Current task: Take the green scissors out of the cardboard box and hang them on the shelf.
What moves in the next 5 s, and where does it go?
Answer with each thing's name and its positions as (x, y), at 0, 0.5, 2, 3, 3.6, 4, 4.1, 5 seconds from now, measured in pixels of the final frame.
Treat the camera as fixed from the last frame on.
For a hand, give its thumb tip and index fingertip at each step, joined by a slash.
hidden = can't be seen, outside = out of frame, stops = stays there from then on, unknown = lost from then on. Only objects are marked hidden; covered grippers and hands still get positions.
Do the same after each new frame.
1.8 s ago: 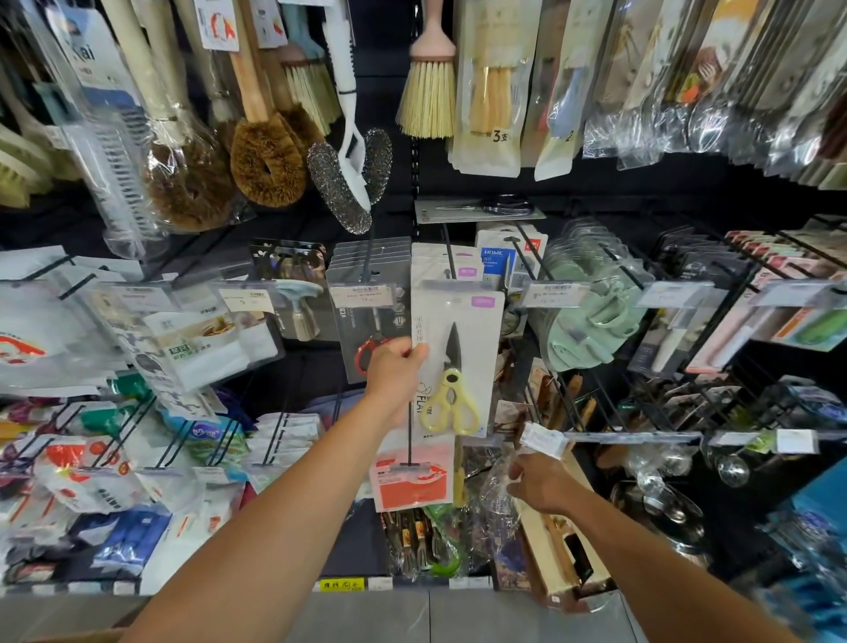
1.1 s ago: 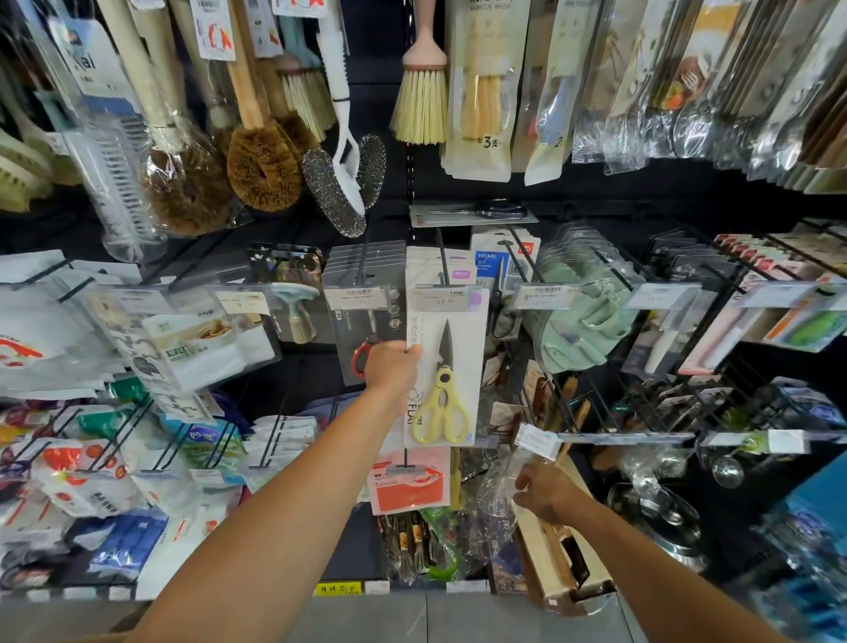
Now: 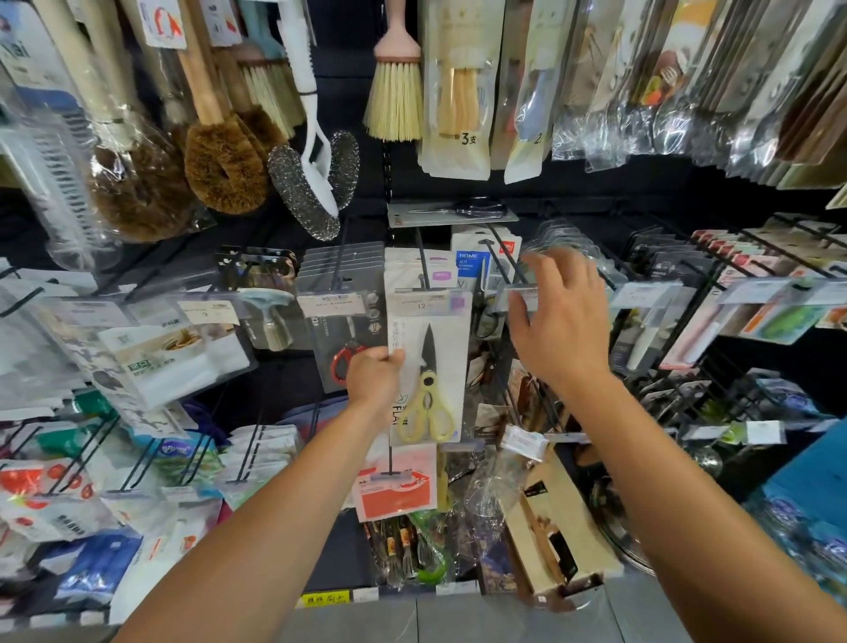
yellow-green scissors in white pack: (427, 367) (432, 376) (421, 338) hidden hidden hidden hidden hidden
left hand: (398, 350)/(404, 361) (401, 354)/(406, 364) (404, 328)/(397, 339) outside outside outside outside outside
right hand: (517, 289)/(530, 260) (492, 317)/(502, 284) (505, 318)/(501, 276) outside outside outside outside outside

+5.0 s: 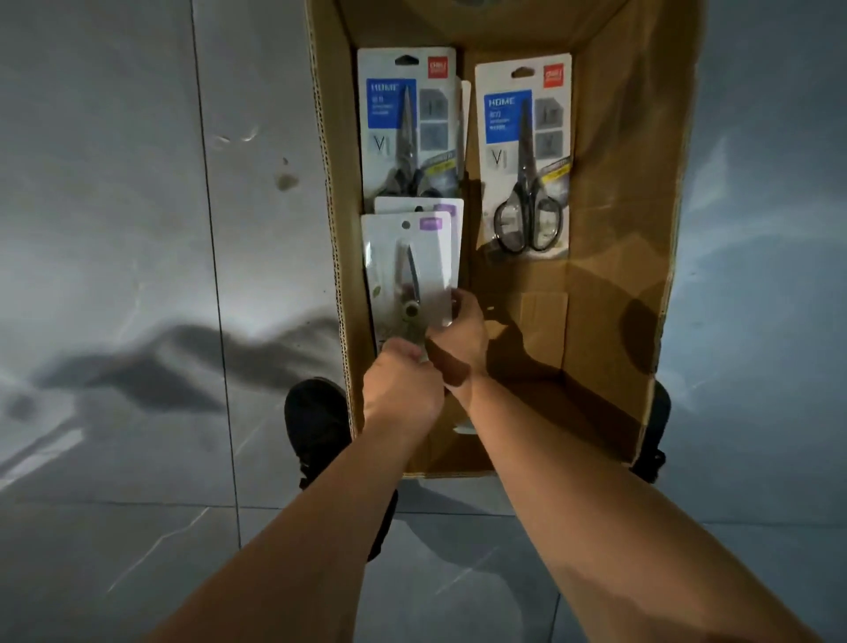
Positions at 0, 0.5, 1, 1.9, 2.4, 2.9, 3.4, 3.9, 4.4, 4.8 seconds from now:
pale green scissors in white pack: (409, 289) (547, 318) (550, 319) hidden hidden hidden hidden hidden hidden hidden
yellow-green scissors in white pack: (434, 225) (417, 284) (431, 280) hidden hidden hidden hidden hidden hidden hidden
left hand: (424, 358)/(422, 344) (436, 322)/(407, 316) (447, 301)/(401, 291) unknown
right hand: (418, 324)/(442, 296) (572, 319)/(562, 321) (571, 336)/(565, 336) unknown

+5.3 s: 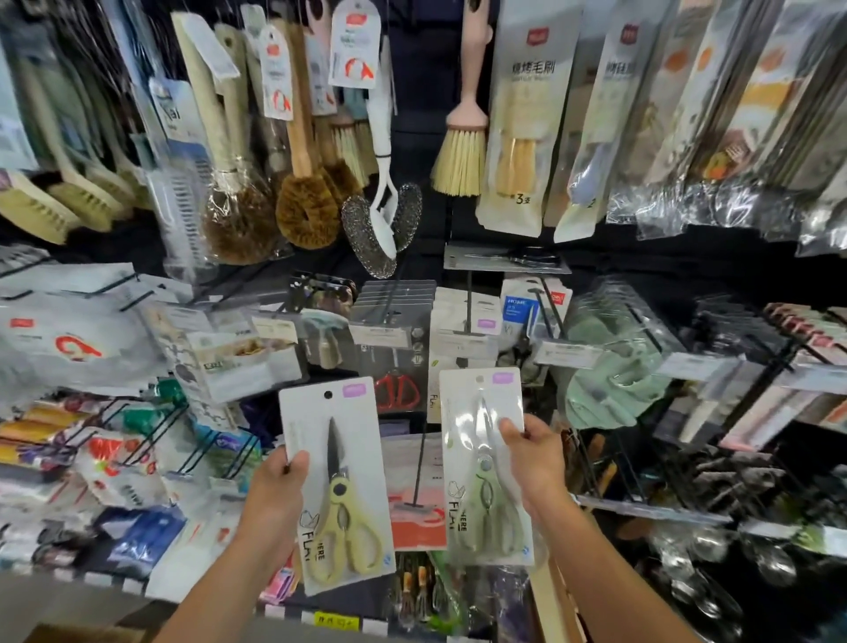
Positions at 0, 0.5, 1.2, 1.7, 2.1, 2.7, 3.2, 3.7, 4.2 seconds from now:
pale green scissors in white pack: (484, 465) (439, 427) (410, 411) (429, 387) (411, 375) (411, 375) hidden hidden hidden
yellow-green scissors in white pack: (337, 484) (331, 469) (333, 464) (338, 467) (356, 474) (441, 430) (451, 417) (458, 416) (459, 406)
left hand: (301, 456)/(316, 451) (300, 434)/(314, 437) (301, 431)/(315, 429) (307, 433)/(325, 429) (329, 443)/(337, 446) (421, 399)/(429, 403) (422, 393)/(425, 410) (431, 389)/(428, 400) (433, 377)/(434, 381)
right hand: (502, 419)/(494, 421) (495, 407)/(488, 398) (484, 387)/(484, 397) (482, 360)/(476, 361) (497, 374)/(494, 388) (524, 580)/(539, 587) (533, 634)/outside outside (522, 626)/(526, 633)

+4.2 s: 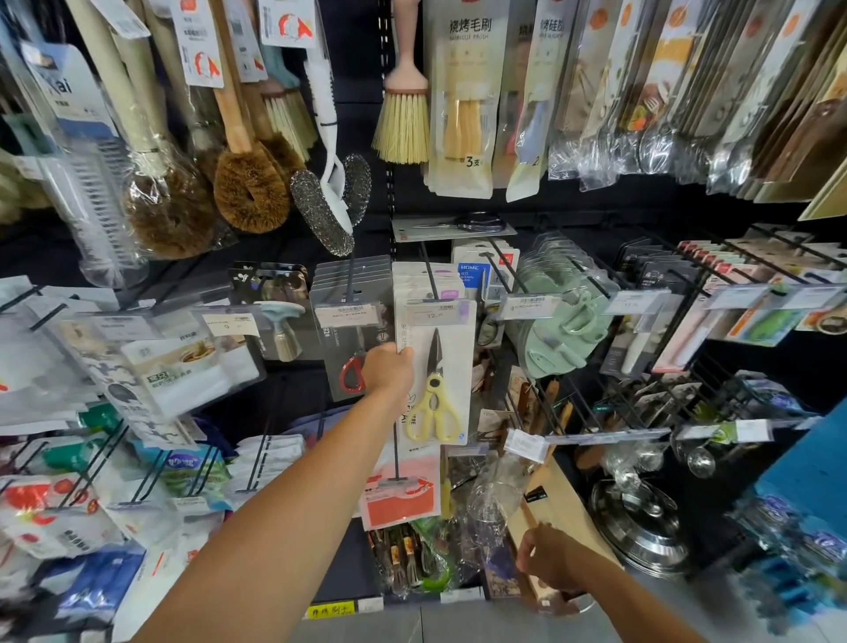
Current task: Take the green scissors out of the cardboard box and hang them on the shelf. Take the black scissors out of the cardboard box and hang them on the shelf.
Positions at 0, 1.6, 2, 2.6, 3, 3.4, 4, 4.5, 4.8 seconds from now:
yellow-green scissors in white pack: (434, 374) hidden (429, 348) stops
right hand: (520, 560)/(525, 564) (517, 527)/(518, 532) (507, 533)/(513, 537) outside outside outside outside outside outside

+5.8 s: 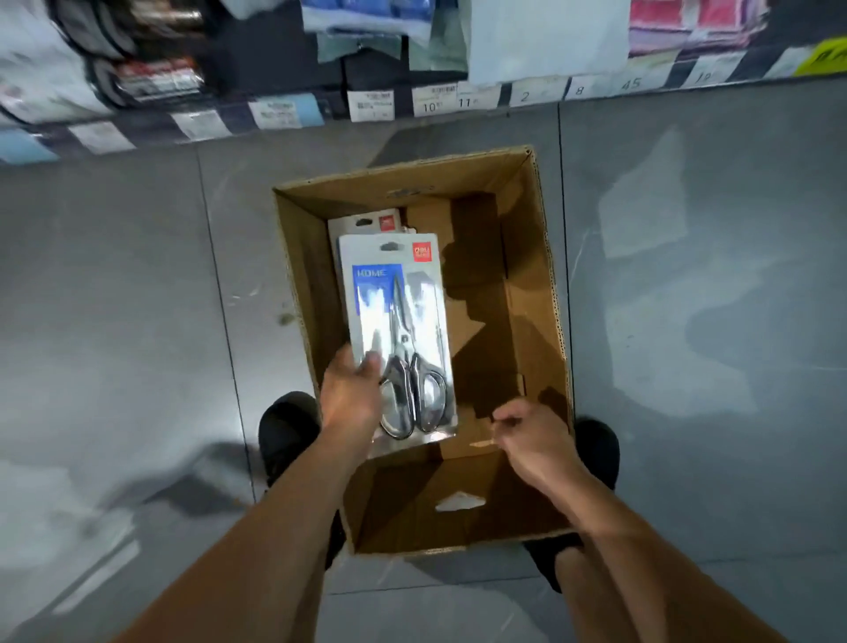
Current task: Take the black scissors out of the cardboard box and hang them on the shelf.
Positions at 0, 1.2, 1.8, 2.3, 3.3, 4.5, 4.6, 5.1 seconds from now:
black scissors in blue-white pack: (398, 341) (242, 371) hidden hidden hidden hidden hidden hidden
black scissors in blue-white pack: (364, 224) (359, 302) hidden hidden hidden hidden hidden hidden
left hand: (373, 351)/(375, 350) (231, 394)/(242, 365) unknown
right hand: (496, 425)/(488, 411) (393, 298)/(396, 293) unknown

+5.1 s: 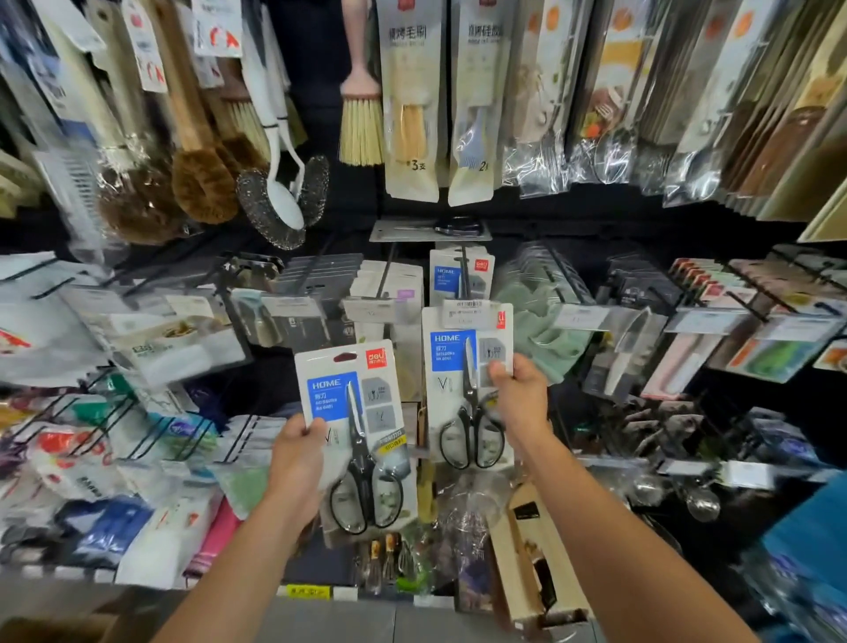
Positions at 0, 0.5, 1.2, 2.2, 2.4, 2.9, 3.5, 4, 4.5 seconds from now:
black scissors in blue-white pack: (357, 440) (351, 436) (369, 434) (450, 406) (462, 393) (461, 374) (461, 363) (459, 332) (458, 320)
black scissors in blue-white pack: (468, 387) (462, 370) (460, 320) (465, 288) (465, 288) (465, 288) (465, 288) hidden hidden
left hand: (323, 417)/(334, 418) (314, 417)/(328, 416) (337, 413)/(351, 405) (420, 386)/(428, 382) (433, 376)/(440, 370) (434, 360)/(434, 354) (433, 347)/(432, 356) (440, 320)/(424, 329) (440, 336)/(435, 354)
right hand: (492, 365)/(484, 356) (484, 349)/(477, 342) (472, 323)/(471, 331) (554, 343)/(561, 305) stops

